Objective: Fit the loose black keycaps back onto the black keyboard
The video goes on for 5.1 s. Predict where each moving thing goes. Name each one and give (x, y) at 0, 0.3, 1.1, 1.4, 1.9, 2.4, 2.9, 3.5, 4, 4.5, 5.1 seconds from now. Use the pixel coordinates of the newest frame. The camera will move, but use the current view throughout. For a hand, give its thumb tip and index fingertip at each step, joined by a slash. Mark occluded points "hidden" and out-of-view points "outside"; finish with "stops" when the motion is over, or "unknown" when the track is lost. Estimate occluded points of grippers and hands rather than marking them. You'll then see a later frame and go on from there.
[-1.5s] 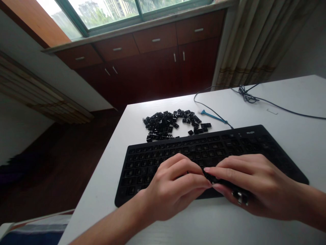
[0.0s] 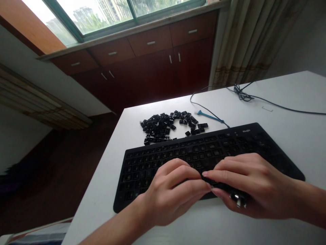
long black bar with metal fitting (space bar): (225, 189) (224, 189) (224, 189) (224, 189) (224, 190) (213, 180) (208, 181) (220, 195) (215, 181) (218, 163) (220, 161)
left hand: (205, 191)/(211, 186) (207, 190)/(211, 180) (206, 191)/(206, 186) (206, 191)/(206, 186) (206, 191)/(211, 180) (206, 185)/(201, 174) (206, 185)/(202, 174) (204, 186)/(209, 180) (203, 185)/(207, 172) (196, 175)/(201, 175) (196, 176)/(200, 175)
right hand: (219, 190)/(206, 179) (220, 192)/(208, 182) (219, 195)/(207, 180) (220, 194)/(207, 180) (220, 193)/(208, 182) (220, 185)/(207, 171) (227, 182)/(207, 179) (227, 195)/(210, 188) (224, 180)/(210, 175) (225, 158)/(204, 158) (223, 156)/(205, 156)

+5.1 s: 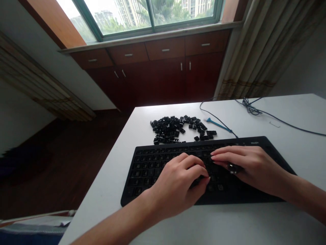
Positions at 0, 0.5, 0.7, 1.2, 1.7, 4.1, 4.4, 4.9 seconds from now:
long black bar with metal fitting (space bar): (230, 167) (232, 170) (232, 170) (235, 168) (245, 135) (227, 122) (217, 128) (212, 130)
left hand: (206, 179)/(209, 179) (206, 179)/(209, 179) (205, 178)/(209, 178) (206, 177)/(208, 176) (190, 161)/(194, 151) (180, 136)/(183, 133) (193, 140)/(200, 139) (194, 139)/(197, 140)
right hand: (232, 163)/(215, 161) (235, 164)/(215, 164) (236, 165)/(215, 164) (227, 167)/(217, 160) (211, 132)/(230, 157) (219, 128)/(219, 130) (211, 136)/(207, 136) (208, 139)/(206, 136)

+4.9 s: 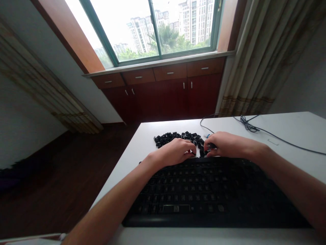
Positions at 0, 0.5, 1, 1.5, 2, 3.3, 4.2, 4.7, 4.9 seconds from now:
long black bar with metal fitting (space bar): (212, 146) (214, 143) (219, 139) (216, 142) (217, 140) (219, 133) (211, 164) (232, 152) (250, 123)
left hand: (194, 155)/(197, 156) (187, 133)/(193, 129) (190, 137)/(197, 132) (203, 160)/(204, 157) (199, 177)/(204, 182) (204, 185)/(209, 179) (185, 161)/(191, 159) (185, 162)/(191, 160) (193, 169)/(197, 165)
right hand: (208, 156)/(206, 152) (210, 151)/(209, 150) (213, 149)/(212, 147) (214, 152)/(211, 149) (214, 153)/(208, 143) (205, 143)/(217, 143) (189, 166)/(214, 182) (199, 149)/(220, 174) (223, 113)/(248, 133)

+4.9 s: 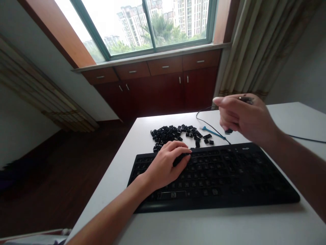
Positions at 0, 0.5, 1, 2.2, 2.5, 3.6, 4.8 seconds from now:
long black bar with metal fitting (space bar): (240, 109) (215, 134) (213, 135) (215, 134) (214, 134) (210, 128) (268, 154)
left hand: (188, 158)/(193, 154) (199, 177)/(202, 170) (191, 161)/(193, 161) stops
right hand: (216, 100)/(239, 119) (210, 146)/(212, 142) (207, 146)/(204, 141) (210, 144)/(207, 142) (208, 143)/(206, 142) (200, 133)/(199, 133) (253, 161)/(242, 155)

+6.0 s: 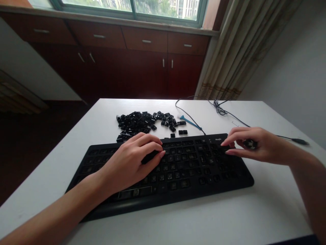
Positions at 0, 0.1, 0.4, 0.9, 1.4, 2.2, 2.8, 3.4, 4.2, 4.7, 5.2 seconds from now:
long black bar with metal fitting (space bar): (250, 144) (241, 147) (236, 148) (237, 147) (237, 145) (259, 140) (269, 132) (238, 130) (192, 127) (193, 154) (187, 162)
small black keycap: (181, 132) (181, 132) (181, 132) (181, 132) (181, 132) (181, 132) (181, 132) (181, 132) (179, 131) (170, 123) (161, 137)
small black keycap: (185, 132) (185, 132) (185, 132) (185, 132) (185, 132) (185, 132) (185, 132) (185, 132) (180, 131) (174, 130) (167, 144)
left hand: (161, 154)/(163, 153) (161, 154)/(163, 153) (161, 154)/(163, 153) (161, 155)/(163, 153) (161, 154)/(163, 153) (162, 155)/(164, 154) (162, 155)/(163, 154) (162, 155)/(163, 155) (161, 155)/(163, 156) (158, 155)/(159, 137) (155, 153)/(161, 132)
right hand: (232, 155)/(225, 147) (227, 157)/(219, 150) (223, 158)/(215, 152) (221, 158)/(216, 152) (222, 158)/(217, 151) (247, 119)/(258, 140) (232, 121)/(250, 150) (212, 128)/(223, 139) (179, 134)/(179, 132) (176, 121)/(174, 129) (168, 136)/(167, 139)

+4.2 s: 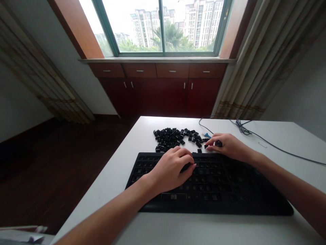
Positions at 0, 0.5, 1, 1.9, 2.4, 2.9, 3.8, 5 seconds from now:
long black bar with metal fitting (space bar): (218, 144) (226, 166) (220, 173) (234, 147) (234, 145) (233, 145) (242, 136) (256, 162)
small black keycap: (206, 146) (205, 139) (197, 150) (185, 144) (186, 147) (188, 147) hidden hidden
small black keycap: (210, 146) (208, 145) (201, 156) (220, 131) (216, 135) (215, 136) (220, 142) (237, 165)
left hand: (195, 165)/(195, 166) (195, 164)/(197, 150) (193, 162)/(199, 146) (189, 150)/(188, 141) (190, 151)/(189, 143) (192, 153)/(192, 144) (197, 164)/(198, 156) (197, 166)/(200, 159)
right hand: (207, 149)/(206, 147) (210, 138)/(207, 144) (203, 149)/(200, 152) (221, 127)/(217, 125) (217, 132)/(213, 128) (214, 131)/(215, 131) (222, 141)/(218, 139) (241, 168)/(238, 165)

